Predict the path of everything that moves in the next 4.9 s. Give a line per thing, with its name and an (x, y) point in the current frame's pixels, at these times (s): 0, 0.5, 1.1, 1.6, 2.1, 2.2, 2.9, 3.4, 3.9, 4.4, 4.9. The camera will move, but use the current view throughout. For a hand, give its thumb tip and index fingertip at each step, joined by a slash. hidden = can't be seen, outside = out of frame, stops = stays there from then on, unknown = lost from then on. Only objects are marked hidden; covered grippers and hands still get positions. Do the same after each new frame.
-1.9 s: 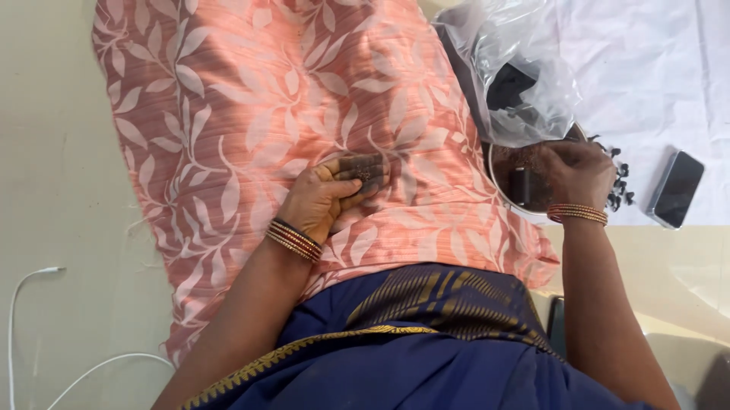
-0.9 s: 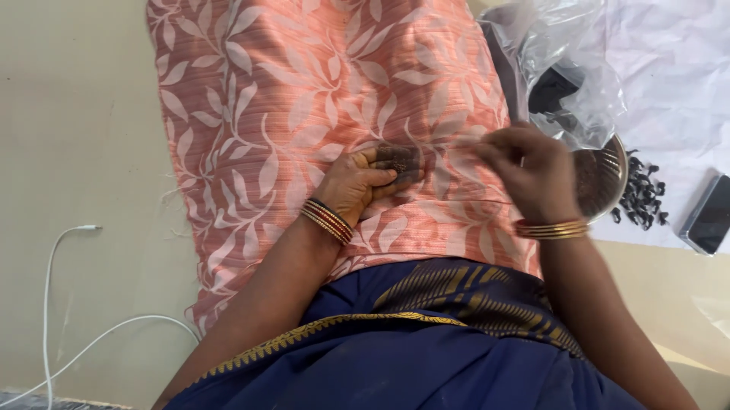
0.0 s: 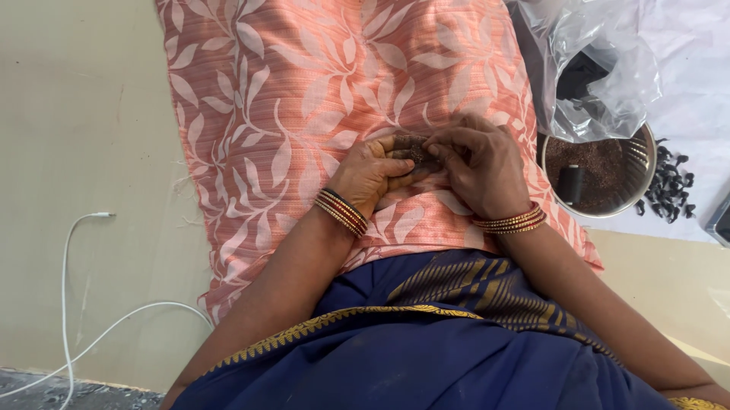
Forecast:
left hand: (412, 161)/(425, 143) (413, 161)/(426, 142) (415, 157)/(429, 141) (416, 163)/(423, 144) (410, 162)/(415, 148) (411, 164)/(418, 151) (416, 159)/(421, 147) (425, 161)/(427, 146) (411, 156)/(421, 152) (427, 170)/(430, 110) (418, 146)/(415, 137)
right hand: (436, 148)/(435, 141) (431, 147)/(428, 142) (455, 159)/(452, 129) (449, 161)/(442, 142) (442, 167)/(434, 156) (442, 166)/(434, 155) (437, 157)/(439, 140) (447, 145)/(450, 132) (448, 165)/(436, 154) (436, 163)/(431, 132) (437, 155)/(434, 141)

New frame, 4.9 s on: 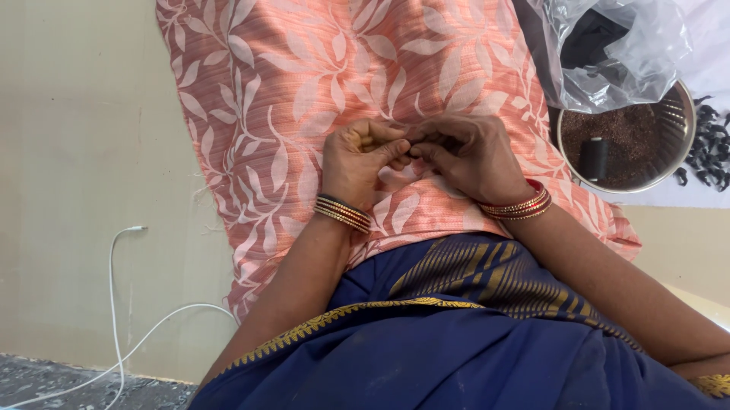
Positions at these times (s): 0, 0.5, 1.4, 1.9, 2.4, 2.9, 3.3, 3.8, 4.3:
small black wrapper: (408, 147) (413, 157) (428, 165) (433, 167) (428, 159) (438, 160) (427, 145) (422, 157) (419, 154)
left hand: (403, 143)/(400, 134) (406, 157)/(407, 150) (423, 158)/(420, 149) (430, 168)/(425, 156) (433, 149)/(432, 142) (433, 165)/(431, 158) (420, 147)/(419, 139) (421, 154)/(404, 132) (411, 145)/(393, 132)
right hand: (418, 150)/(414, 137) (423, 155)/(421, 143) (432, 182)/(409, 160) (431, 160)/(426, 154) (431, 182)/(410, 137) (446, 162)/(453, 177) (420, 165)/(421, 141) (432, 172)/(435, 158) (430, 145)/(445, 166)

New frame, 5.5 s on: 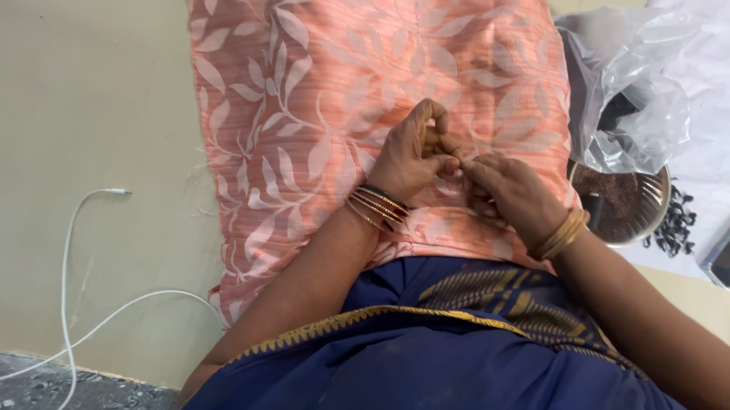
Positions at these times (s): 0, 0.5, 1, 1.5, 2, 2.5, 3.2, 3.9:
left hand: (456, 156)/(444, 131) (450, 155)/(429, 133) (463, 157)/(452, 146) (476, 188)/(474, 151) (465, 160)/(464, 156) (466, 156)/(466, 146) (456, 150)/(459, 158) (459, 160)/(455, 159)
right hand: (471, 166)/(476, 182) (465, 192)/(465, 160) (472, 166)/(467, 176) (474, 166)/(472, 174) (474, 177)/(485, 169) (480, 151)/(481, 166) (475, 178)/(476, 139) (473, 156)/(480, 175)

